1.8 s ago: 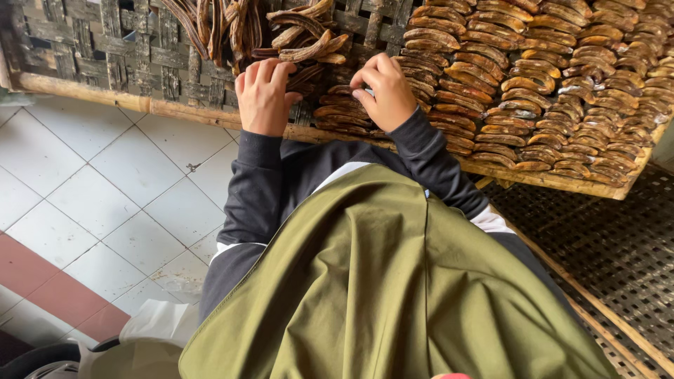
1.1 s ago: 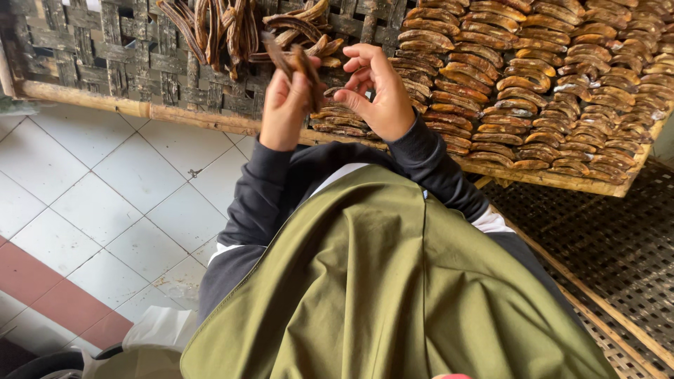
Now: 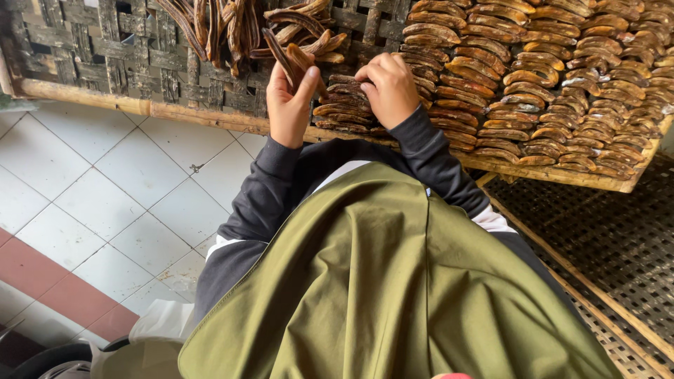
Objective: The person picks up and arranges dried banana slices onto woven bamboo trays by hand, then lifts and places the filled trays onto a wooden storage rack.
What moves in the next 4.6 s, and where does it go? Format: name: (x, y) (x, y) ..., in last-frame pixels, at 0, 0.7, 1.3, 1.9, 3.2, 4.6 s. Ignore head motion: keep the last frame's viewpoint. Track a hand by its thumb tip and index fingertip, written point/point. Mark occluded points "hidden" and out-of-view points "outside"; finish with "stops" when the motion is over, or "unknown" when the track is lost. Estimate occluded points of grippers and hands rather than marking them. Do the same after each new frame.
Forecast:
large bunch of dried banana slices: (306, 32) (306, 32) (306, 32) (306, 32) (256, 25) (253, 23)
golden dried banana slice: hidden (348, 64) (353, 72) (358, 76) hidden hidden
brown dried banana slice: hidden hidden (321, 47) (364, 60) (354, 66) hidden
left hand: (312, 71)/(308, 59) (296, 63)/(310, 49) (314, 72)/(312, 41) (328, 75)/outside (275, 29)/(258, 10) (285, 36)/(244, 10)
right hand: (364, 84)/(362, 78) (376, 72)/(370, 65) (374, 74)/(370, 71) (384, 62)/(384, 53) (337, 9)/(326, 3) (332, 17)/(334, 17)

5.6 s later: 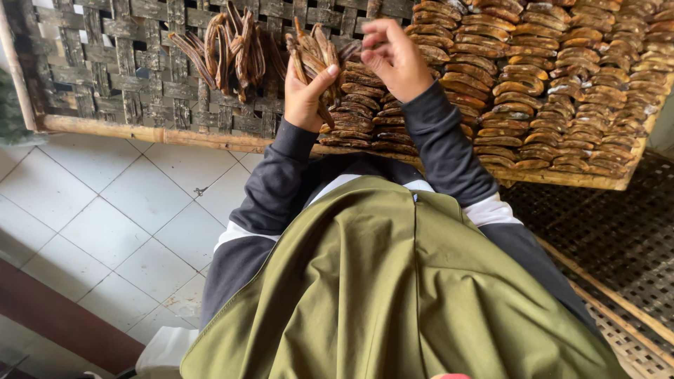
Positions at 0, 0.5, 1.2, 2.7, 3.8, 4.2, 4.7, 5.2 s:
large bunch of dried banana slices: (315, 59) (270, 60) (302, 63) (298, 61) (275, 61) (307, 56) (313, 59) (292, 55)
brown dried banana slice: hidden (360, 21) (359, 54) (357, 58) hidden hidden hidden hidden
brown dried banana slice: hidden hidden hidden hidden (388, 12) (362, 36) hidden hidden
left hand: (332, 69)/(317, 50) (290, 56)/(271, 45) (319, 69)/(302, 49) (307, 61)/(298, 48) (284, 54)/(271, 41) (321, 73)/(305, 42) (334, 68)/(315, 49) (316, 64)/(293, 47)
right hand: (362, 54)/(370, 39) (379, 8)/(375, 5) (368, 53)/(371, 43) (369, 48)/(372, 46) outside (369, 29)/(369, 23) (356, 34)/(370, 25) (386, 6)/outside

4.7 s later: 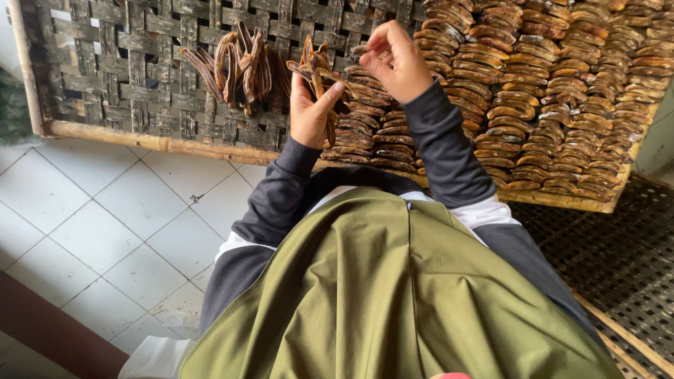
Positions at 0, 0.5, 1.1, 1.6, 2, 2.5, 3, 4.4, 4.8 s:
large bunch of dried banana slices: (319, 76) (298, 72) (318, 74) (315, 77) (319, 77) (291, 80) (311, 80) (304, 76) (305, 77)
golden dried banana slice: hidden hidden (313, 73) (365, 28) (370, 36) (370, 36) (370, 36) hidden hidden
curved dried banana slice: hidden hidden hidden hidden hidden (401, 21) (372, 15) hidden hidden
curved dried banana slice: hidden hidden hidden hidden hidden hidden hidden (381, 5) (387, 19)
left hand: (339, 85)/(321, 66) (321, 80)/(300, 64) (336, 83)/(320, 64) (329, 85)/(314, 66) (330, 87)/(318, 62) (297, 78)/(288, 71) (318, 84)/(309, 75) (318, 83)/(306, 71) (312, 85)/(304, 71)
right hand: (361, 54)/(374, 45) (389, 27)/(388, 20) (346, 96)/(349, 66) (387, 22)/(387, 16) (395, 35)/(400, 28) outside (385, 12)/(386, 9) (376, 8)/(383, 6) (403, 26)/(396, 13)

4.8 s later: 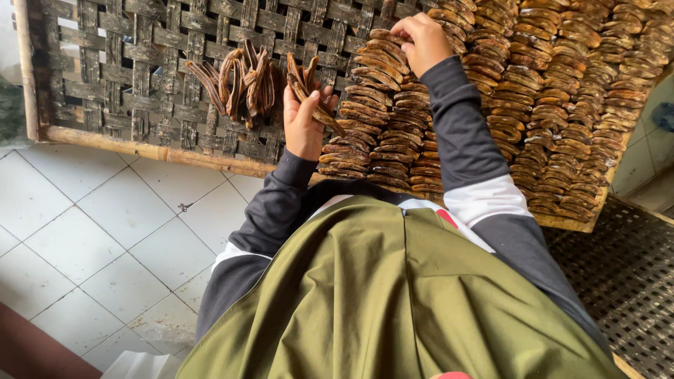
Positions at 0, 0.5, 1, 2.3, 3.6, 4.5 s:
large bunch of dried banana slices: (307, 87) (326, 89) (301, 90) (337, 96) (325, 57) (313, 69)
brown dried banana slice: hidden (344, 83) (413, 27) (394, 35) hidden hidden
long dried banana slice: hidden hidden hidden hidden (357, 69) (392, 18)
left hand: (314, 95)/(306, 82) (340, 97)/(332, 79) (309, 89)/(301, 73) (342, 110)/(333, 75) (344, 63)/(327, 44) (334, 77)/(318, 57)
right hand: (402, 43)/(397, 30) (347, 87)/(342, 73) (407, 2)/outside (354, 88)/(344, 85) (371, 68)/(372, 46) (406, 10)/(408, 6)

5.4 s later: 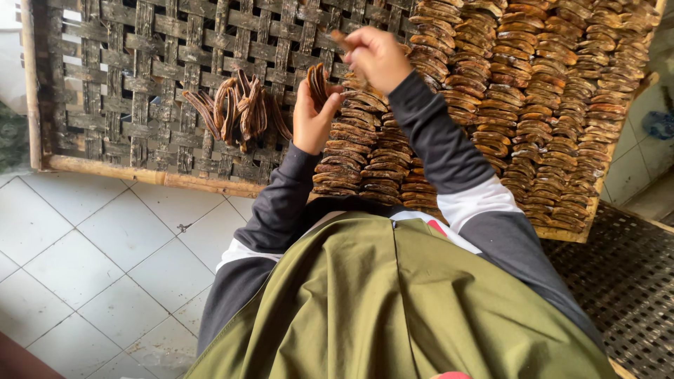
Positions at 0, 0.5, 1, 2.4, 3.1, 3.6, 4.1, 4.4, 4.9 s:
bundle of long dried banana slices: (237, 107) (237, 107) (237, 107) (237, 107) (237, 107) (237, 107) (224, 101) (216, 94) (228, 93)
brown dried banana slice: (343, 42) (379, 24) hidden hidden hidden hidden hidden hidden hidden
curved dried banana slice: hidden (339, 73) (340, 71) (390, 4) hidden hidden hidden hidden hidden
short dried banana slice: hidden (323, 75) (293, 73) (281, 80) (319, 80) (400, 4) hidden hidden hidden
brown dried banana slice: hidden hidden hidden hidden hidden (265, 123) (265, 123) (251, 114) (365, 11)
left hand: (338, 94)/(327, 79) (331, 91)/(323, 73) (304, 83)/(295, 63) (301, 83)/(291, 66) (326, 98)/(312, 63) (254, 82)/(208, 66) (224, 104)/(177, 84) (234, 98)/(181, 85) (227, 104)/(196, 77)
right hand: (355, 54)/(348, 45) (387, 21)/(385, 15) (368, 34)/(358, 20) outside (393, 19)/(397, 4) outside (340, 23)/(342, 12) (270, 116)/(259, 103) outside

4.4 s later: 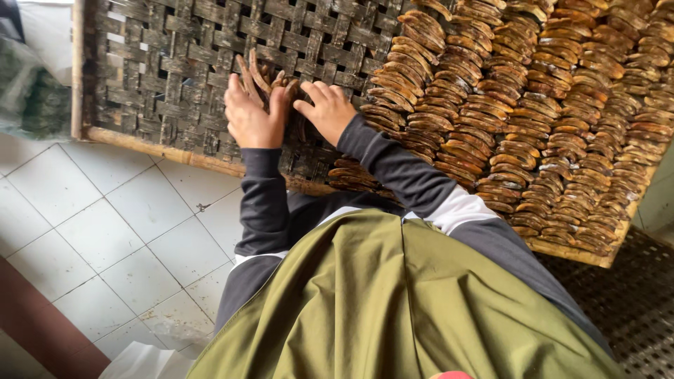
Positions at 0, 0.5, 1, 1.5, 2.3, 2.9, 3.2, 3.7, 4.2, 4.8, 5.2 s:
bundle of long dried banana slices: (263, 86) (273, 86) (277, 90) (276, 90) (316, 85) (294, 91) (298, 94) (335, 93) (330, 97) (312, 97) (340, 99)
brown dried banana slice: (299, 107) (419, 19) (438, 21) (435, 12) (441, 11) hidden hidden hidden hidden hidden hidden
brown dried banana slice: hidden hidden hidden hidden hidden outside (441, 9) (441, 7) (441, 7) (441, 7) hidden
left hand: (276, 92)/(229, 74) (268, 97)/(244, 69) (286, 106)/(265, 76) (272, 106)/(258, 78) (321, 102)/(305, 75) (294, 102)/(277, 81) (297, 104)/(284, 84) (331, 109)/(322, 83) (328, 111)/(319, 91) (309, 106)/(300, 87) (335, 108)/(328, 87)
right hand: (308, 112)/(299, 99) (430, 8)/(433, 9) outside (448, 16)/(445, 9) (323, 114)/(328, 88) (436, 0)/outside (450, 10)/outside (341, 111)/(352, 79) (338, 91)/(341, 68) outside (371, 68)/(381, 47)

